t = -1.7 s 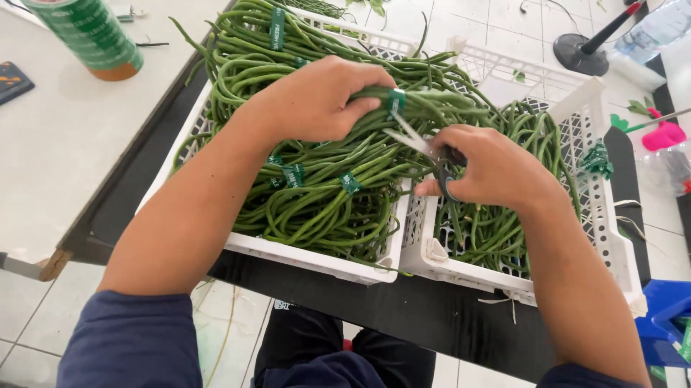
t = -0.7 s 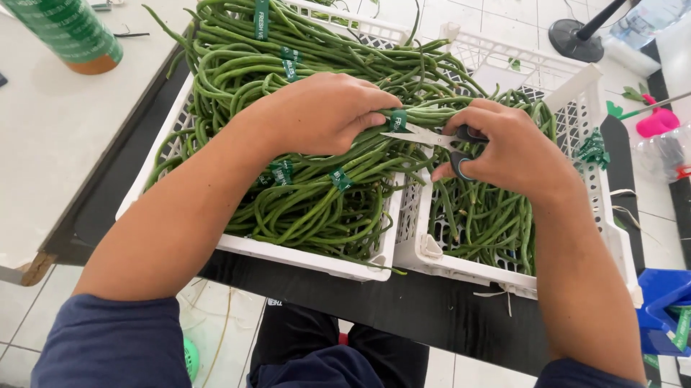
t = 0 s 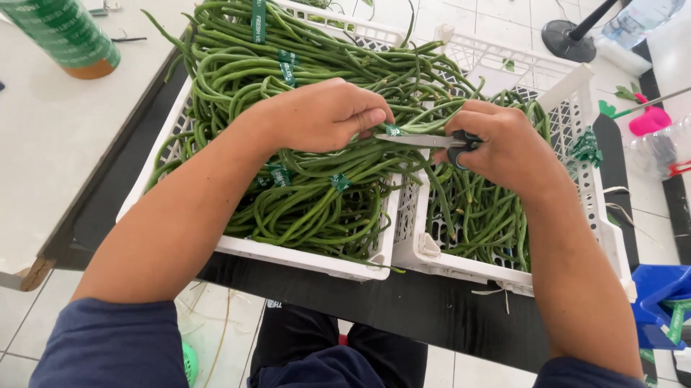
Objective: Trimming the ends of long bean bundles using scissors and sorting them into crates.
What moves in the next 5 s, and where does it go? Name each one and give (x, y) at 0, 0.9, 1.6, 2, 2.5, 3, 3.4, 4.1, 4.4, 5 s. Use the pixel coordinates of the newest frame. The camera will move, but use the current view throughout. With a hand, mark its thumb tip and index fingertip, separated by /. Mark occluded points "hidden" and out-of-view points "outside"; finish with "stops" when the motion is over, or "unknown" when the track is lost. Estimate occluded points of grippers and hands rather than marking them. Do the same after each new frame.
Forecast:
black-handled scissors: (443, 141) (419, 128) (437, 120) (468, 122) (538, 84) (677, 139) (649, 129) (677, 117) (647, 129) (642, 129)
bundle of long beans: (393, 123) (374, 135) (378, 145) (368, 125) (414, 91) (556, 157) (512, 172) stops
green printed tape band: (392, 130) (380, 112) (397, 112) (407, 113) (488, 66) hidden hidden hidden hidden hidden
left hand: (383, 117)/(371, 132) (377, 172)/(387, 87) (358, 166)/(388, 115) (340, 120)/(343, 122) (407, 47)/(420, 51) (559, 80)/(613, 85) (501, 119)/(541, 71) (405, 95)/(397, 80) (410, 104)/(400, 95) (416, 132)/(407, 120)
right hand: (443, 157)/(450, 141) (393, 155)/(428, 152) (413, 129)/(389, 133) (436, 124)/(417, 109) (511, 76)/(501, 60) (653, 150)/(659, 152) (622, 129)/(634, 145) (667, 113)/(663, 123) (645, 125)/(639, 141) (639, 137)/(631, 135)

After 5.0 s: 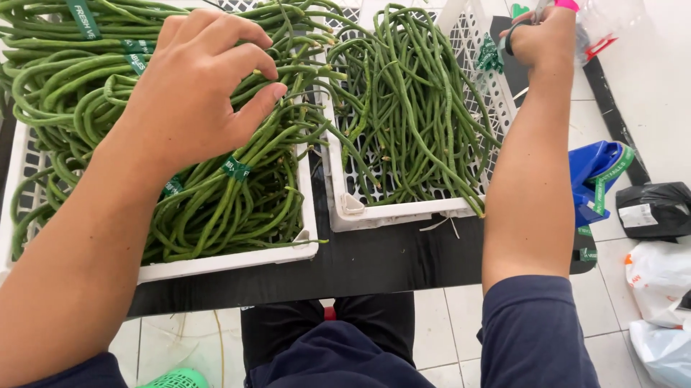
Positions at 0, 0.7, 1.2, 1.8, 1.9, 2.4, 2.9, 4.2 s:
black-handled scissors: (529, 22) (543, 25) (533, 19) (521, 27) (519, 31) (506, 41) (492, 58) (412, 28)
left hand: (280, 90)/(265, 80) (283, 99)/(274, 92) (285, 100)/(275, 93) (288, 102)/(278, 96) (288, 103)/(279, 98) (272, 94)/(260, 85) (192, 48)/(165, 44) (207, 116)/(176, 79)
right hand: (528, 30)/(520, 31) (533, 40)/(537, 32) (520, 37)/(525, 33) (493, 49)/(507, 43) (483, 53)/(511, 49) (476, 60)/(499, 56) (484, 62)/(478, 68) (381, 55)/(411, 61)

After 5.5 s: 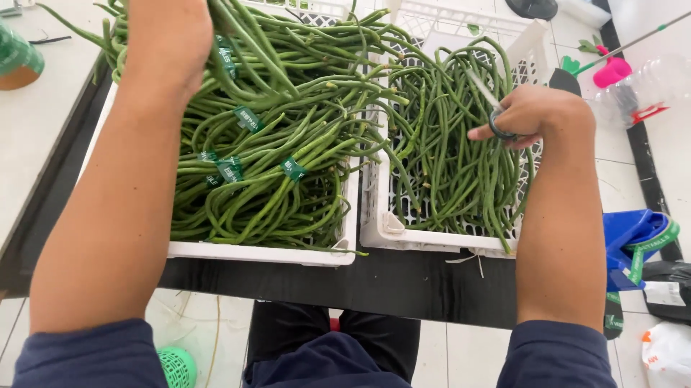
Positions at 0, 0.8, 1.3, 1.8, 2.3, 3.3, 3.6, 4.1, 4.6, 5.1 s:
black-handled scissors: (497, 107) (484, 41) (360, 72) (363, 103) (429, 49) (377, 80) (383, 84) (373, 96) (367, 99) (396, 71)
bundle of long beans: (232, 27) (288, 30) outside (291, 22) outside (281, 6) (288, 17) (308, 41) (305, 45) (301, 36)
green printed tape band: hidden (294, 36) (267, 5) (305, 36) (317, 7) (302, 24) (309, 38) (327, 66) (326, 76) (324, 46)
left hand: outside (287, 15)/(288, 3) outside outside/(304, 8) outside outside outside/(314, 11) (291, 18)/(335, 40) (292, 24)/(334, 53) (281, 5)/(322, 28)
right hand: (468, 134)/(507, 137) (448, 51)/(459, 62) (331, 103)/(375, 91) (331, 135)/(378, 105) (385, 82)/(410, 30) (365, 122)/(398, 82) (374, 127)/(402, 87) (370, 145)/(390, 93) (365, 155)/(371, 98) (376, 127)/(387, 81)

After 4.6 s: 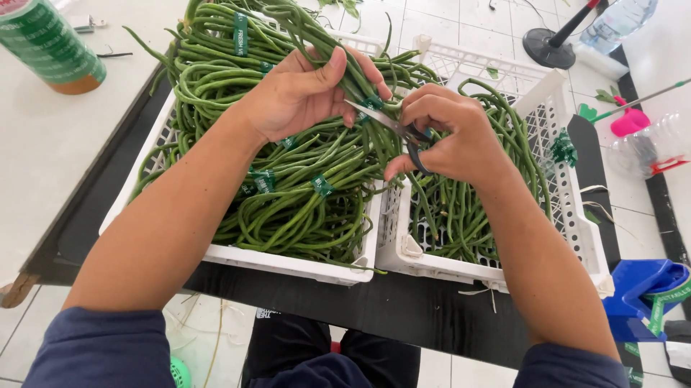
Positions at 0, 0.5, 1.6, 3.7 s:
black-handled scissors: (399, 128) (429, 106) (461, 106) (543, 142)
bundle of long beans: (353, 78) (348, 71) (382, 90) (490, 172)
bundle of long beans: (227, 80) (227, 80) (227, 80) (269, 93)
green printed tape band: (370, 106) (370, 80) (411, 97) hidden
left hand: (347, 61)/(378, 87) (338, 44)/(368, 65) (385, 80)/(407, 96) (284, 74)/(263, 53)
right hand: (393, 178)/(403, 127) (408, 153)/(420, 113) (424, 98)/(438, 114) (531, 139)/(560, 147)

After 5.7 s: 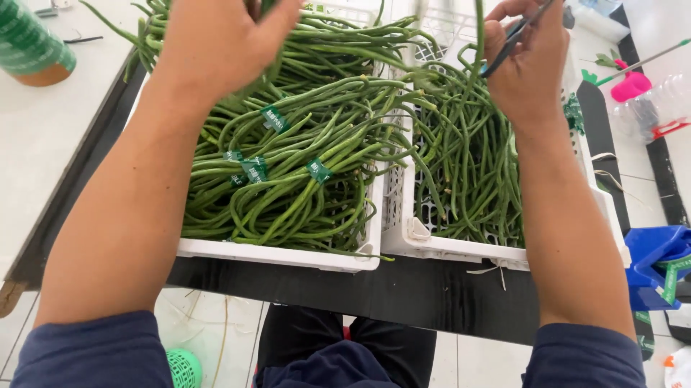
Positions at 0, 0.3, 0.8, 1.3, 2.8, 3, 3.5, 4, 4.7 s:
black-handled scissors: (518, 32) (535, 27) (500, 31) (410, 98) (404, 136) (407, 141) (397, 126) (390, 114) (398, 83)
bundle of long beans: (265, 27) (320, 89) (253, 36) (316, 81) (344, 107) (342, 101) (341, 92) (350, 94) (351, 119)
green printed tape band: hidden (323, 89) (247, 6) (320, 82) (347, 108) (343, 100) (344, 89) (356, 99) (364, 115)
left hand: (320, 14)/outside (332, 113)/(330, 70) (279, 17)/(264, 31) (316, 111)/(327, 61) (333, 138)/(350, 100) (331, 136)/(352, 91) (337, 138)/(354, 78) (340, 142)/(360, 48) (340, 142)/(373, 57)
right hand: (492, 13)/outside outside/(525, 4) (459, 16)/(488, 27) (379, 140)/(418, 114) (423, 154)/(448, 140) (405, 162)/(419, 153) (364, 99)/(413, 109) (356, 115)/(399, 113) (362, 103)/(395, 102)

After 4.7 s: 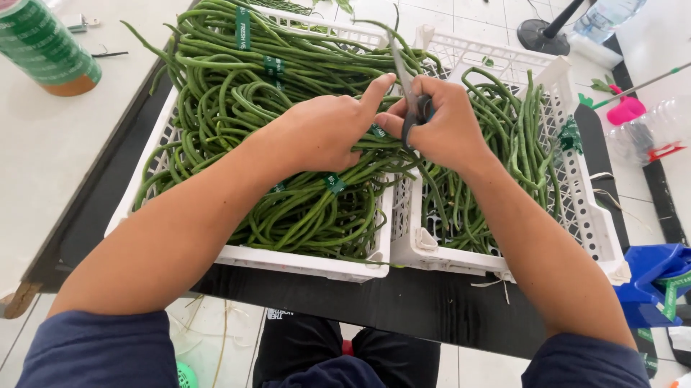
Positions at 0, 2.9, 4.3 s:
black-handled scissors: (411, 102) (621, 116) (575, 123)
bundle of long beans: (365, 135) (577, 143) (519, 156)
bundle of long beans: (273, 66) (273, 66) (292, 54)
left hand: (354, 156)/(387, 79) (564, 103)/(528, 98) (318, 61)/(286, 46)
right hand: (377, 120)/(408, 120) (612, 127)/(632, 123) (575, 129)/(578, 133)

